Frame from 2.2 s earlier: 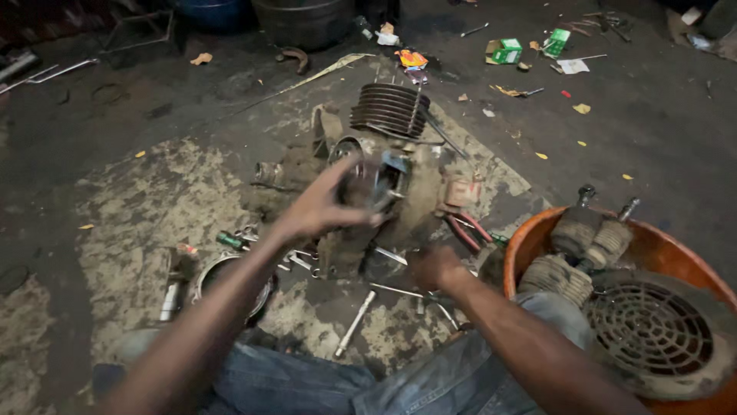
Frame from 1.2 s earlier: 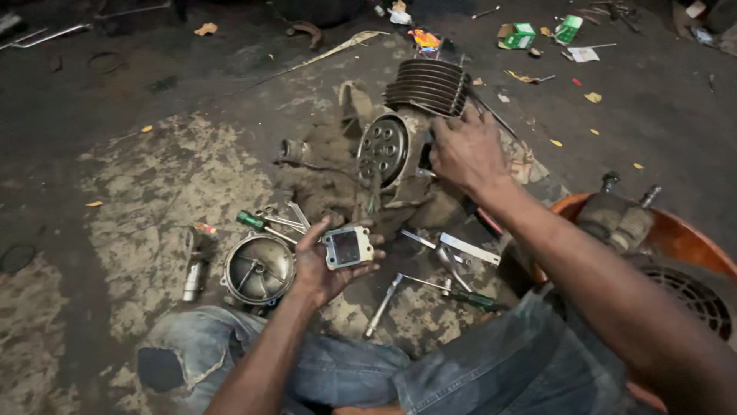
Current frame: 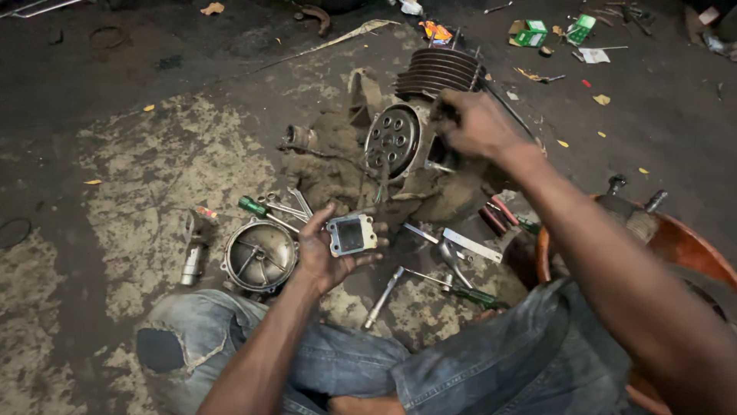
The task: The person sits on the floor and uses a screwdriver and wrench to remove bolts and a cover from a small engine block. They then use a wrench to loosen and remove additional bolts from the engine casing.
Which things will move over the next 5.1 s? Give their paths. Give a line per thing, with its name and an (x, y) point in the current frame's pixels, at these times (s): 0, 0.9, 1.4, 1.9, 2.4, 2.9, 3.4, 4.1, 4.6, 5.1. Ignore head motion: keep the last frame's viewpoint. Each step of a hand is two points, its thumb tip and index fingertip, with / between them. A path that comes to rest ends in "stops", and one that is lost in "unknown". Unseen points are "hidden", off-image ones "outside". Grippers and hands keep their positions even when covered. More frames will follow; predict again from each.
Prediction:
rectangular metal reed valve block: (351, 234) (353, 237) (354, 240) (357, 248) (362, 253) (365, 259) (362, 249) (368, 253) (398, 250) (372, 260)
small blue gasket scrap: hidden (450, 129) (627, 98) (603, 162) stops
left hand: (330, 204)/(372, 213) (337, 211)/(374, 212) (330, 207)/(375, 217) (343, 219)/(380, 228) (351, 226)/(372, 233) (361, 236)/(378, 238) (345, 220)/(387, 231) (349, 216)/(382, 227) (353, 216)/(383, 236) (348, 214)/(385, 231)
right hand: (446, 126)/(439, 106) (470, 138)/(447, 125) (572, 155)/(570, 157) (391, 258)/(398, 243) (378, 255)/(381, 231) (375, 253)/(375, 247) (439, 269)/(433, 262) (389, 287)/(386, 235) (387, 279)/(384, 232) (374, 290)/(372, 244)

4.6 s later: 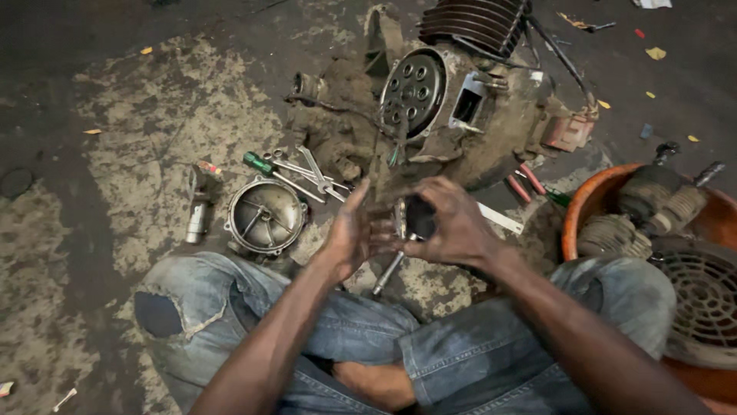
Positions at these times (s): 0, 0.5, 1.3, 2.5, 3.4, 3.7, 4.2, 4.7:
rectangular metal reed valve block: (412, 218) (383, 227) (376, 217) (396, 227) (381, 223) (374, 216) (358, 167) (374, 166)
blue square gasket: hidden (390, 228) (517, 221) (590, 75) stops
thin grey gasket piece: hidden hidden hidden (497, 221) (550, 90) (570, 41) stops
left hand: (364, 178)/(396, 202) (359, 177)/(399, 196) (347, 171)/(402, 198) (411, 210)/(410, 221) (392, 228)/(391, 217) (380, 224)/(383, 206) (375, 164)/(372, 149) (394, 172)/(381, 161)
right hand: (398, 248)/(397, 197) (384, 259)/(384, 211) (524, 204)/(526, 192) (515, 208)/(511, 191) (470, 228)/(471, 217) (466, 227)/(470, 219) (465, 230)/(467, 222) (460, 245)/(459, 234)

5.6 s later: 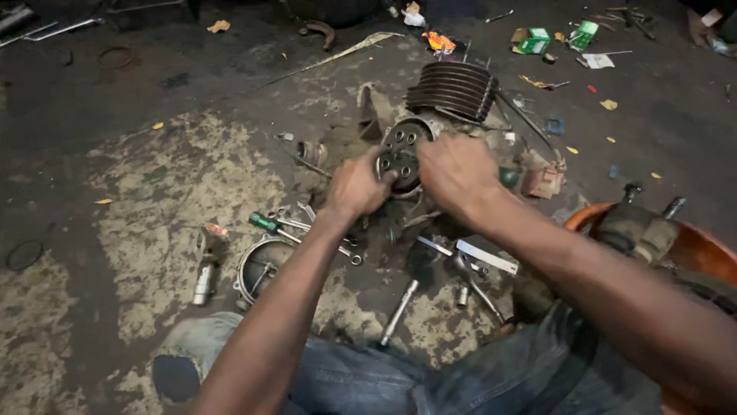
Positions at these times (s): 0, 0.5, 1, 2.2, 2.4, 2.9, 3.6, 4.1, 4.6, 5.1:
dark green-handled screwdriver: (497, 175) (448, 186) (401, 177) hidden hidden (398, 176) hidden hidden hidden hidden
left hand: (394, 174)/(381, 144) (392, 178)/(383, 156) (393, 176)/(384, 154) (377, 188)/(378, 168) (378, 188)/(374, 183) (381, 189)/(363, 182) (375, 187)/(365, 161) (379, 182)/(390, 141) (394, 168)/(389, 141) (384, 173)/(384, 145)
right hand: (431, 160)/(435, 165) (394, 175)/(397, 175) (403, 204)/(412, 170) (383, 199)/(384, 199) (370, 188)/(373, 186) (393, 195)/(404, 175) (392, 189)/(394, 191) (382, 182)/(386, 181) (392, 182)/(397, 170) (376, 170)/(376, 170)

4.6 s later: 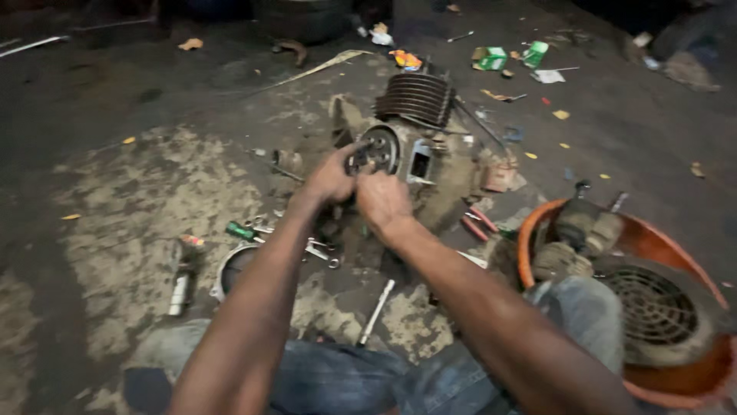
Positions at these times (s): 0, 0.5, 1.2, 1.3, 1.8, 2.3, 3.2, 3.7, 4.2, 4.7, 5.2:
dark green-handled screwdriver: hidden hidden (379, 179) (392, 185) (414, 191) (404, 250) (505, 239) (407, 277) (399, 312) stops
left hand: (371, 169)/(365, 144) (362, 175)/(361, 149) (360, 182)/(358, 164) (365, 183)/(361, 168) (315, 168)/(312, 159) (382, 262)/(387, 254) (365, 254)/(360, 247) (315, 245)/(306, 241) (337, 259)/(325, 243) (365, 261)/(357, 248) (389, 216)/(372, 220)
right hand: (370, 181)/(374, 171) (354, 171)/(354, 172) (371, 183)/(369, 169) (381, 187)/(378, 180) (409, 200)/(408, 193) (393, 275)/(387, 252) (512, 255)/(520, 240) (412, 283)/(408, 273) (437, 268)/(436, 263) (421, 263)/(425, 253) (432, 257)/(432, 241)

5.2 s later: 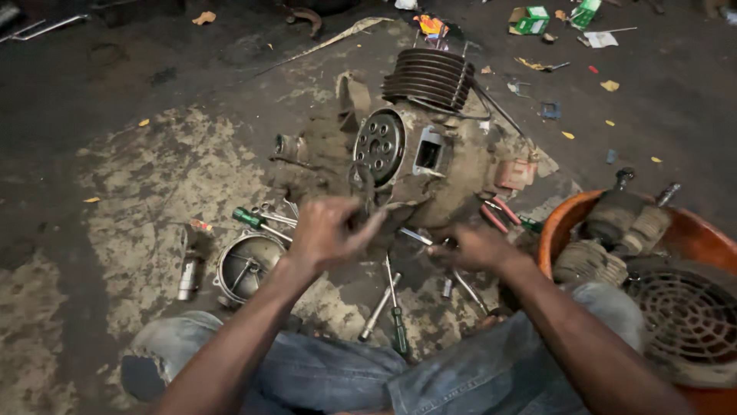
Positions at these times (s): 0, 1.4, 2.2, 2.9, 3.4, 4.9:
long steel ring wrench: (419, 237) (419, 237) (419, 237) (401, 272) hidden (557, 116)
left hand: (377, 214)/(360, 217) (286, 171)/(266, 185) (344, 228)/(337, 235) (337, 225)/(330, 233) (339, 233)/(331, 239) (459, 156)/(463, 138)
right hand: (431, 254)/(434, 236) (540, 122)/(512, 130) (435, 248)/(436, 249) (418, 284)/(402, 255) (430, 286)/(417, 277) (576, 90)/(593, 80)

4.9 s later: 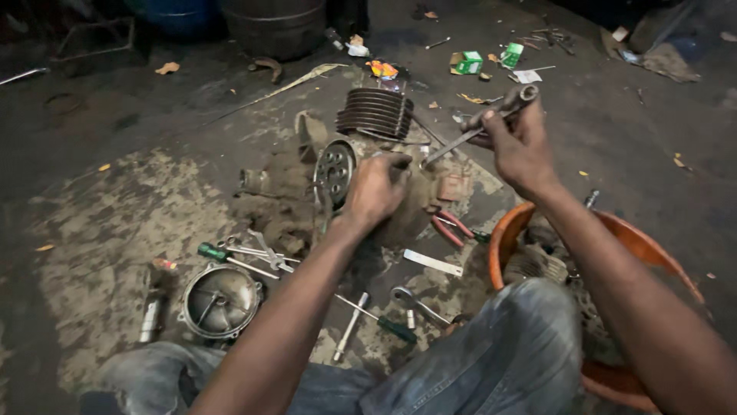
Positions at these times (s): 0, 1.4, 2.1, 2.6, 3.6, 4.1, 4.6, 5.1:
long steel ring wrench: (472, 134) (454, 141) (435, 100) (472, 132) (418, 102) (476, 142) (472, 151) (464, 91)
left hand: (406, 174)/(408, 158) (431, 174)/(422, 155) (424, 170)/(425, 158) (423, 168)/(423, 160) (428, 166)/(428, 162) (427, 166)/(426, 159) (425, 164)/(425, 156) (429, 173)/(425, 163)
right hand: (492, 114)/(503, 105) (447, 96)/(526, 50) (435, 72)/(437, 60) (496, 113)/(507, 102) (411, 100)/(419, 95) (477, 142)/(488, 140) (478, 146)/(478, 146) (469, 72)/(490, 60)

